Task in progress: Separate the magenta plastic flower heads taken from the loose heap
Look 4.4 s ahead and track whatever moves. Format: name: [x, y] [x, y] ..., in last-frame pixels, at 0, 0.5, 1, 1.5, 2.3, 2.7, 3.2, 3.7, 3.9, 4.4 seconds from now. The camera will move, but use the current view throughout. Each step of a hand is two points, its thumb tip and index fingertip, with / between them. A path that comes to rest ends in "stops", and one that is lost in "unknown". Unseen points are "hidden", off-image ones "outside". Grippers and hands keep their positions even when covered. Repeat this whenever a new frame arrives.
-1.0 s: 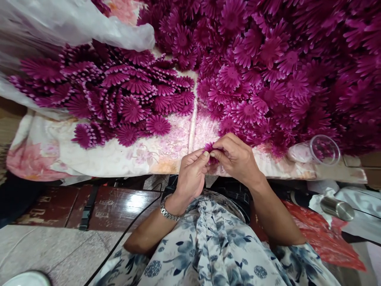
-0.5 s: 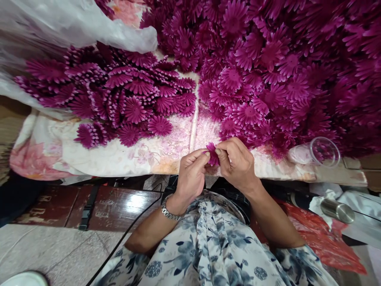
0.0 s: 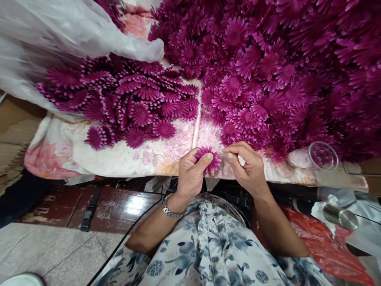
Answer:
magenta plastic flower head: [208, 159] [215, 163] [215, 157] [215, 157] [219, 158] [227, 162] [223, 160] [221, 157] [224, 163] [218, 152]
magenta plastic flower head: hidden hidden hidden hidden [230, 154] [236, 152] [246, 147] [243, 147] [236, 147] [239, 135]
left hand: [215, 153]/[211, 159] [217, 153]/[211, 168] [214, 153]/[213, 162] [214, 156]/[215, 156] [219, 159]/[218, 155] [227, 163]/[224, 159] [224, 157]/[215, 154] [219, 148]/[218, 149] [231, 147]/[226, 149] [223, 141]/[213, 147]
right hand: [229, 154]/[222, 153] [218, 159]/[220, 160] [222, 156]/[223, 156] [221, 158]/[222, 157] [221, 158]/[224, 161] [232, 151]/[233, 168] [242, 148]/[240, 150] [244, 145]/[249, 162] [232, 150]/[240, 164] [251, 138]/[261, 154]

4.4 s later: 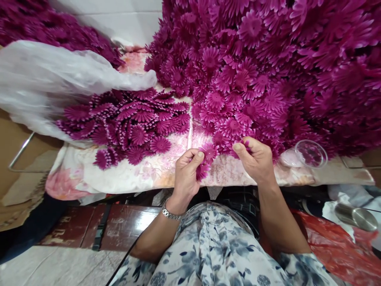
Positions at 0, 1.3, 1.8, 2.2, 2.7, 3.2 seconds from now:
left hand: [207, 152]/[201, 157] [208, 156]/[205, 145] [216, 130]/[219, 118] [216, 140]/[217, 125] [173, 145]/[179, 141] [125, 151]/[129, 147]
right hand: [233, 146]/[246, 159] [226, 159]/[229, 166] [234, 123]/[242, 107] [224, 142]/[234, 118] [210, 147]/[207, 142] [139, 136]/[154, 139]

